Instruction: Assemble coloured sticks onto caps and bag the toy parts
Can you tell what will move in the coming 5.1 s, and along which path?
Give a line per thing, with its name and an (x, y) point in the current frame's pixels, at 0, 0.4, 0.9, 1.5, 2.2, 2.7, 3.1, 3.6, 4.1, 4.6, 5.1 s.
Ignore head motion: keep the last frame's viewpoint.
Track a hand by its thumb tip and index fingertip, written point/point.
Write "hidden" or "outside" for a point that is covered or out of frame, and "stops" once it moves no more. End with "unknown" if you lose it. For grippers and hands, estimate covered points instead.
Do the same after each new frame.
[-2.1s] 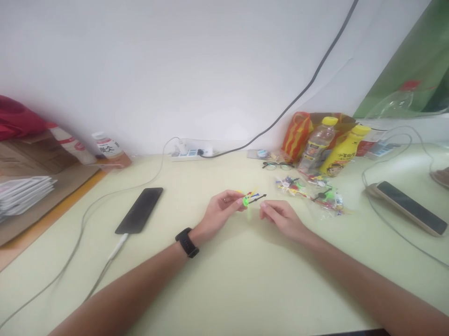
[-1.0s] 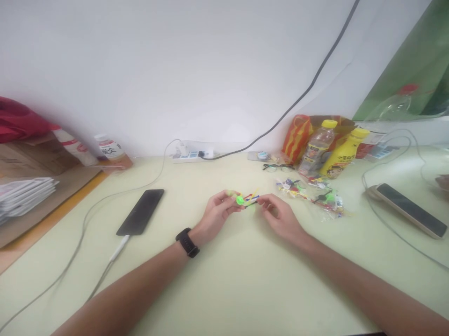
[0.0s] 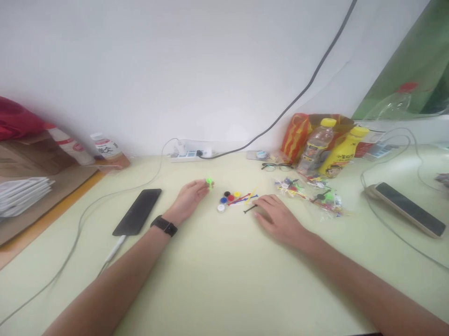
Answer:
green cap with attached stick: (209, 182) (209, 180) (198, 185) (207, 190) stops
black stick: (252, 208) (259, 208) (259, 209) (258, 206) (255, 208) (251, 211) (248, 207) (253, 203) (238, 217) stops
black cap: (227, 194) (227, 194) (227, 194) (227, 194) (227, 194) (223, 201) (232, 218) (242, 217) stops
white cap: (220, 208) (220, 208) (220, 208) (225, 208) (232, 208) (232, 200) stops
blue cap: (223, 201) (223, 201) (223, 201) (229, 200) (238, 200) (239, 196) stops
blue stick: (241, 202) (241, 202) (241, 202) (241, 202) (245, 201) (251, 201) stops
red stick: (239, 200) (239, 200) (239, 200) (239, 200) (250, 193) stops
red cap: (231, 198) (231, 198) (231, 198) (231, 198) (243, 196) stops
left hand: (208, 181)/(209, 182) (208, 181)/(206, 180) (210, 183)/(205, 183) (224, 210)/(226, 209) (232, 213)/(242, 206) (230, 203)/(232, 199) (238, 224)/(247, 216) (250, 224)/(245, 216) (251, 226)/(252, 216) (250, 221)/(251, 214) (250, 221)/(251, 215)
right hand: (259, 214)/(251, 206) (263, 209)/(260, 214) (265, 209)/(267, 214) (264, 209)/(267, 214) (262, 211)/(256, 212) (261, 216)/(250, 217) (261, 215)/(246, 209) (259, 209)/(256, 206) (253, 217)/(243, 213) (255, 217)/(250, 217) (254, 220)/(249, 222)

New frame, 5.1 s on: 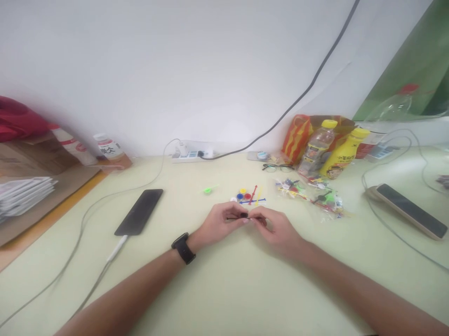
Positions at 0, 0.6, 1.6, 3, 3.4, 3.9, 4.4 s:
black stick: (239, 217) (243, 220) (247, 215) (222, 181) (215, 187) (211, 192) (206, 197)
black cap: (244, 216) (246, 216) (245, 211) (219, 182) (214, 189) (210, 193) (207, 197)
left hand: (251, 222)/(251, 216) (247, 219)/(247, 219) (243, 214)/(243, 209) (196, 172)/(217, 178) (222, 189)/(222, 189) (223, 200)/(231, 194) (234, 212)/(240, 200)
right hand: (255, 221)/(250, 223) (255, 214)/(251, 214) (262, 210)/(273, 238) (256, 210)/(262, 237) (256, 214)/(261, 232) (259, 218)/(251, 206) (260, 217)/(258, 219)

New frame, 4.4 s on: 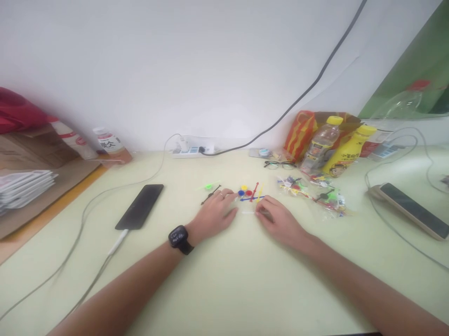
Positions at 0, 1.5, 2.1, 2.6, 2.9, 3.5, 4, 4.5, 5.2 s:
white cap: (236, 198) (246, 220) stops
blue cap: (241, 193) (241, 193) (241, 193) (241, 193) (241, 193) (241, 193) (241, 193) (237, 193) (232, 194)
left hand: (235, 209)/(242, 196) (242, 216)/(239, 219) (241, 216)/(243, 220) (240, 222)/(247, 222) (243, 224)/(249, 220) (233, 196)/(237, 194) (229, 193)/(240, 192) (233, 198)/(243, 191) (229, 198)/(238, 194)
right hand: (261, 214)/(259, 216) (252, 220)/(250, 224) (255, 221)/(251, 225) (255, 217)/(250, 222) (254, 217)/(250, 218) (268, 196)/(273, 215) (266, 206)/(257, 198) (269, 204)/(263, 200) (273, 201)/(272, 205)

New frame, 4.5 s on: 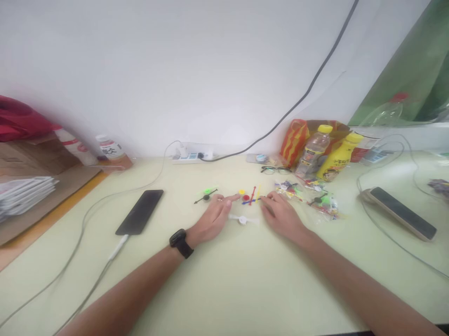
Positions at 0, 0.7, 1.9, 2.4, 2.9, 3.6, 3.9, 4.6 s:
blue cap: (235, 198) (230, 198) hidden (222, 201) hidden hidden hidden (241, 221)
blue stick: (250, 202) (255, 204) (273, 196) (272, 203) (265, 212) (262, 205) (261, 203) (255, 206)
left hand: (230, 202)/(241, 195) (227, 202)/(235, 198) (225, 199)/(231, 197) (227, 201)/(230, 198) (222, 198)/(230, 198) (241, 222)/(242, 216) (218, 203)/(224, 199) (244, 226)/(242, 210)
right hand: (266, 207)/(260, 204) (269, 205)/(268, 208) (280, 189)/(280, 188) (270, 205)/(268, 200) (263, 215)/(261, 218) (251, 223)/(234, 221) (264, 204)/(256, 205) (262, 205)/(259, 208)

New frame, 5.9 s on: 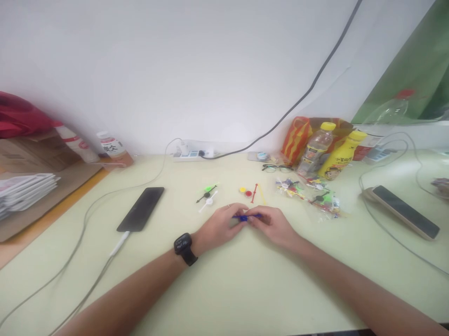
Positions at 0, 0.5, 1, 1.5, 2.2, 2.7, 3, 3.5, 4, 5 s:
yellow stick: (263, 196) (263, 196) (263, 196) (263, 196) (263, 196) (263, 196) (262, 195) (273, 192) (276, 192) (283, 193)
left hand: (246, 223)/(250, 215) (245, 221)/(244, 220) (245, 221)/(247, 220) (243, 219)/(244, 220) (238, 214)/(244, 205) (233, 204)/(239, 201) (233, 204)/(239, 202) stops
right hand: (249, 219)/(243, 218) (249, 220)/(243, 222) (250, 218)/(245, 222) (252, 221)/(241, 223) (255, 213)/(255, 202) (265, 198)/(268, 212) (268, 204)/(259, 196) (267, 205)/(263, 197) (270, 206)/(257, 204) (276, 203)/(264, 202)

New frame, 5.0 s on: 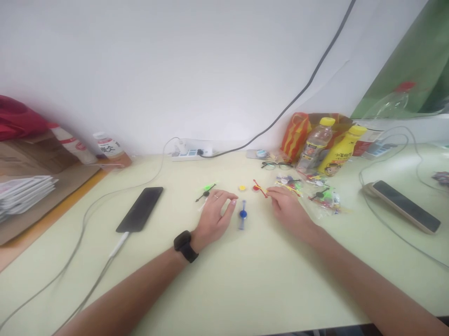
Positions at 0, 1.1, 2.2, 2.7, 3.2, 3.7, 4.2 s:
blue cap: (243, 215) (243, 215) (243, 215) (243, 215) (243, 215) (224, 207) hidden
blue stick: (243, 215) (243, 215) (243, 215) (243, 215) (243, 215) (224, 207) (224, 194)
yellow cap: (242, 188) (242, 188) (242, 188) (260, 206) (244, 216) (236, 209) (243, 215)
yellow stick: (282, 189) (280, 187) (262, 193) (270, 200) (255, 211) (245, 209) (254, 211)
left hand: (234, 202)/(239, 203) (235, 201)/(240, 202) (235, 202)/(239, 203) (236, 203)/(239, 203) (235, 203)/(239, 203) (247, 230)/(237, 240) (230, 205)/(236, 200)
right hand: (275, 201)/(263, 199) (263, 203)/(251, 194) (269, 201)/(256, 198) (281, 197)/(275, 204) (270, 210)/(259, 215) (263, 215)/(247, 216) (269, 211)/(258, 216)

